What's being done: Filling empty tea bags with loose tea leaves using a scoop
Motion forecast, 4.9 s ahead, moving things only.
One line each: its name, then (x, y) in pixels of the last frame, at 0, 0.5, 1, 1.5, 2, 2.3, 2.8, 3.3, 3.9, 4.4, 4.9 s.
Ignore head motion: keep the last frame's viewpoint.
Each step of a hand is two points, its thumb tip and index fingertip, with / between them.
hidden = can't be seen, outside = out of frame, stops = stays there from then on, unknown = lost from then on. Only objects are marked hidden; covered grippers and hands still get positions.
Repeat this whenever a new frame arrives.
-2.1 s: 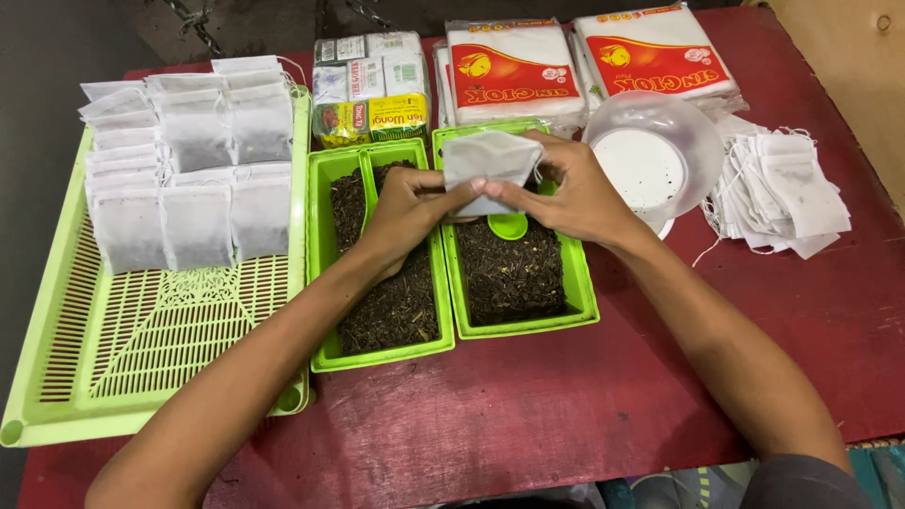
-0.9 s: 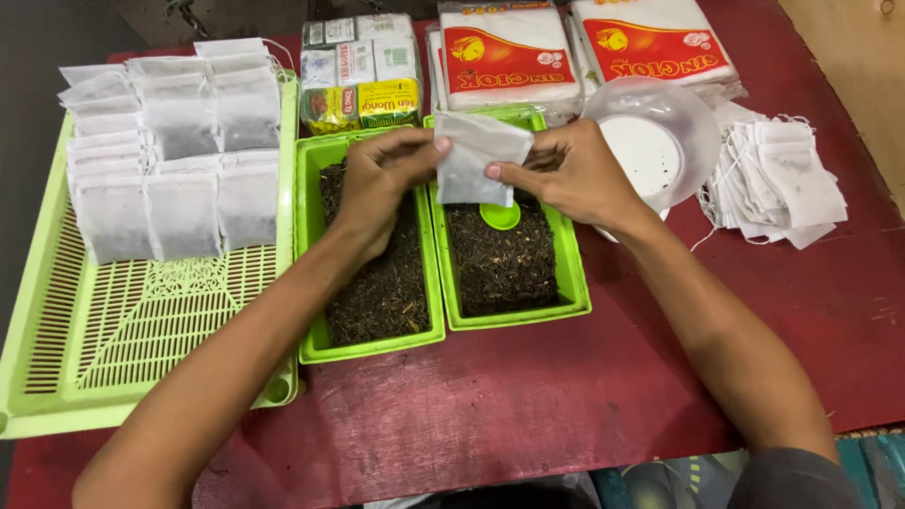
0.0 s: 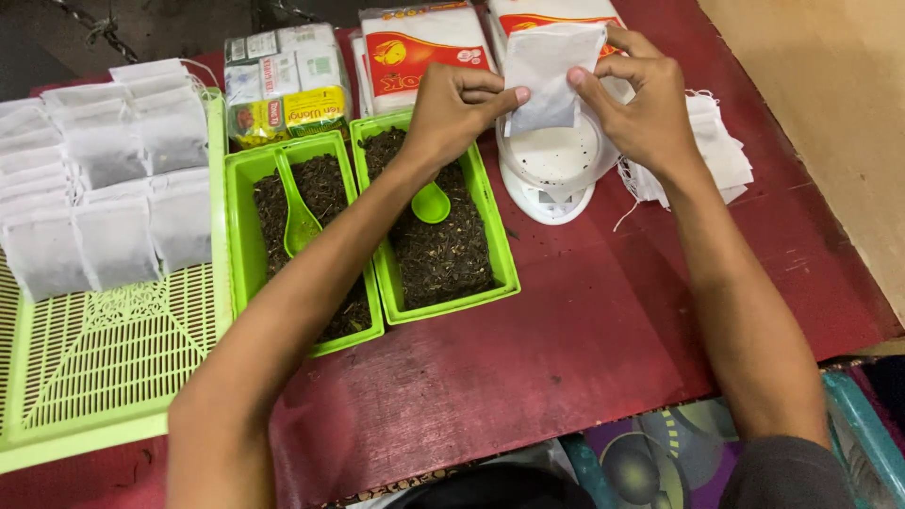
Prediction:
white tea bag partly filled with tea leaves: (547, 79) (563, 114) (554, 117) stops
left hand: (531, 94)/(526, 96) (546, 127)/(535, 133) (536, 128)/(528, 123) (523, 101)/(522, 67) (521, 103)/(524, 74) (527, 107)/(524, 74) (528, 105)/(526, 78) (510, 115)/(523, 73) (502, 119)/(521, 79) (508, 122)/(522, 102) (504, 121)/(525, 98)
right hand: (570, 71)/(575, 86) (580, 112)/(593, 133) (589, 108)/(586, 99) (580, 163)/(596, 89) (557, 219)/(634, 74) (553, 223)/(642, 83) (562, 220)/(639, 78) (579, 204)/(621, 77) (588, 195)/(591, 127) (593, 183)/(606, 146) (572, 207)/(610, 84)

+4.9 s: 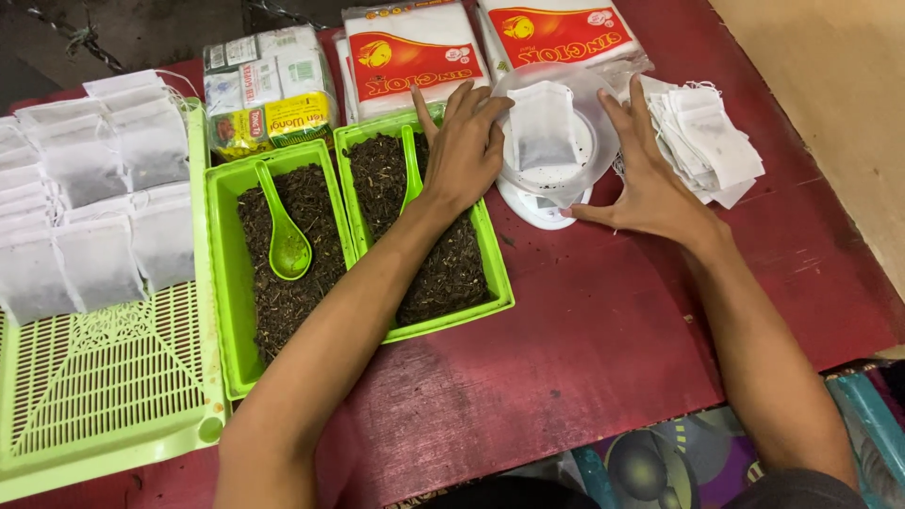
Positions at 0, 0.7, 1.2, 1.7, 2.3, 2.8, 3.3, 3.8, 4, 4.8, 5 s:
white tea bag partly filled with tea leaves: (542, 126) (542, 126) (542, 126) (552, 127) (576, 123) (553, 116) stops
left hand: (492, 131)/(513, 106) (497, 130)/(514, 107) (528, 137)/(529, 107) (530, 149)/(531, 144) (555, 148)/(540, 147) (550, 127)/(520, 140) (545, 129)/(533, 125) (551, 137)/(541, 111) (550, 145)/(541, 127) (548, 134)/(540, 120) (543, 130)/(523, 146)
right hand: (566, 218)/(600, 91) (561, 220)/(600, 90) (574, 172)/(555, 150) (573, 174)/(563, 164) (581, 139)/(584, 128) (581, 121)/(585, 110) (598, 147)/(574, 142) (619, 135)/(572, 129) (623, 136)/(573, 132) (615, 132)/(571, 123) (627, 126)/(584, 115)

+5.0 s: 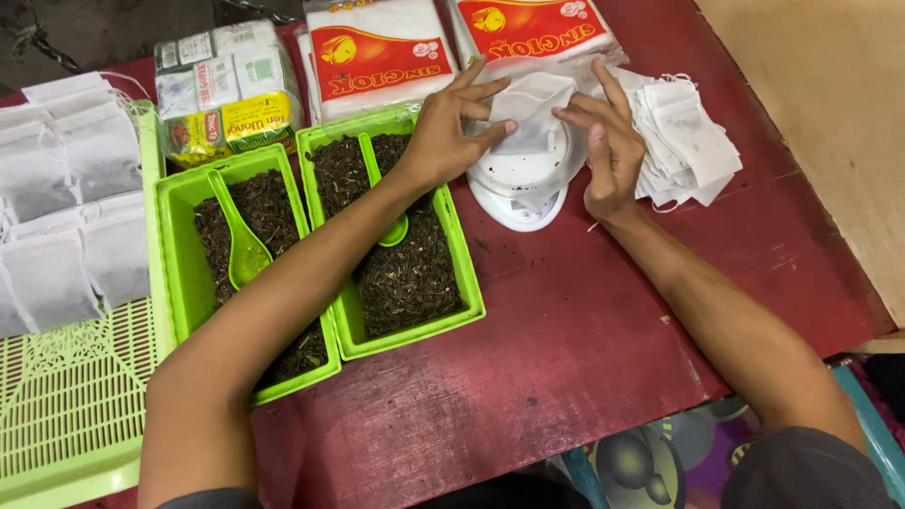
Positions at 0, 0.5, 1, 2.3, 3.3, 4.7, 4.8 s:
left hand: (515, 128)/(495, 146) (515, 132)/(518, 109) (504, 126)/(501, 115) (503, 128)/(497, 115) (502, 110)/(502, 101) (513, 124)/(509, 96) (516, 125)/(506, 104)
right hand: (598, 127)/(556, 114) (555, 129)/(546, 126) (562, 127)/(560, 117) (556, 127)/(565, 100) (581, 113)/(560, 114) (572, 119)/(558, 101) (571, 119)/(557, 101)

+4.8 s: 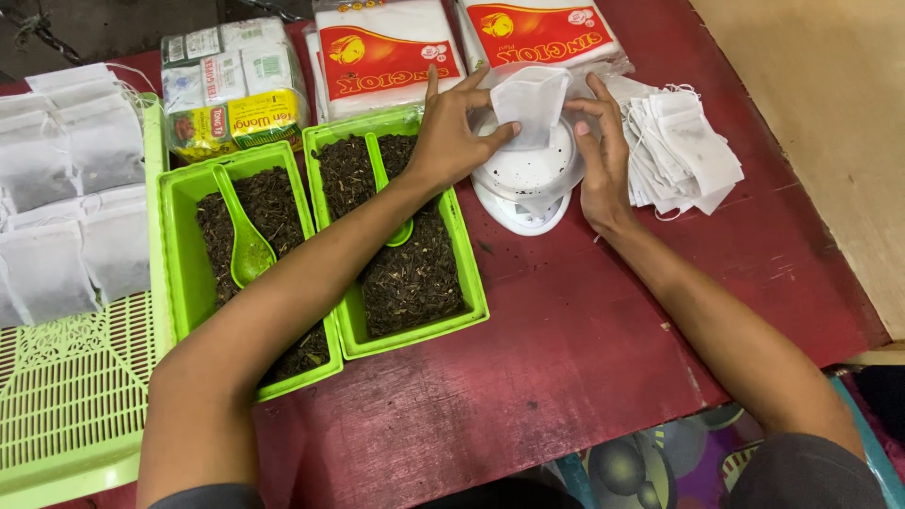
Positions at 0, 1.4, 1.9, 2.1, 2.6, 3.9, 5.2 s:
white tea bag partly filled with tea leaves: (529, 109) (533, 105) (543, 111) (554, 119) (555, 115) (552, 113) (546, 108)
left hand: (522, 130)/(512, 109) (518, 123)/(516, 102) (527, 125)/(516, 120) (534, 130)/(528, 120) (531, 128)/(525, 117) (527, 121)/(521, 118) (519, 104)/(516, 99)
right hand: (578, 125)/(564, 107) (590, 119)/(571, 102) (578, 139)/(574, 109) (573, 128)/(574, 120) (576, 124)/(581, 114) (576, 126)/(583, 119) (580, 117)/(589, 104)

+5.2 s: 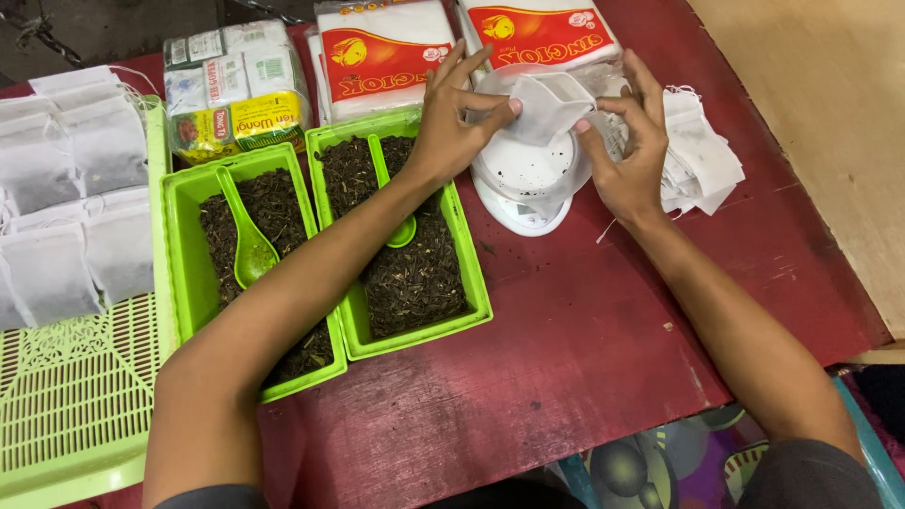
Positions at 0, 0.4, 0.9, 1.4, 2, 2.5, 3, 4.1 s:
white tea bag partly filled with tea leaves: (547, 109) (543, 103) (531, 95) (544, 104) (535, 113) (531, 115) (531, 115) (536, 133)
left hand: (521, 105)/(517, 101) (517, 100)/(513, 91) (519, 106)/(507, 113) (528, 125)/(516, 124) (524, 119)/(503, 55) (517, 114)/(513, 77) (516, 113)/(515, 86) (508, 106)/(498, 84)
right hand: (581, 118)/(590, 105) (555, 112)/(558, 90) (546, 101)/(581, 99) (555, 111)/(572, 103) (561, 117)/(555, 42) (566, 118)/(559, 48) (568, 116)/(564, 54) (544, 102)/(543, 90)

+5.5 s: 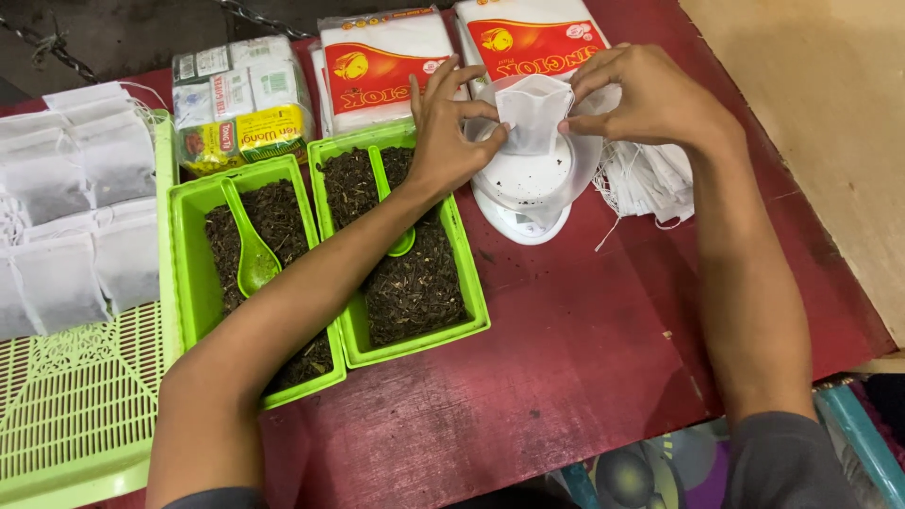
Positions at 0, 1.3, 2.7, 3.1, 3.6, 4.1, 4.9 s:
white tea bag partly filled with tea leaves: (532, 116) (534, 105) (536, 88) (536, 85) (530, 104) (529, 106) (535, 123)
left hand: (507, 132)/(502, 126) (497, 123)/(494, 115) (500, 108)/(495, 100) (500, 103)/(491, 94) (486, 107)/(485, 92) (511, 109)/(506, 74) (514, 111)/(510, 102)
right hand: (566, 135)/(565, 108) (556, 126)/(582, 121) (551, 105)/(545, 85) (558, 98)/(562, 79) (575, 106)/(557, 93) (553, 106)/(560, 104) (517, 112)/(519, 104)

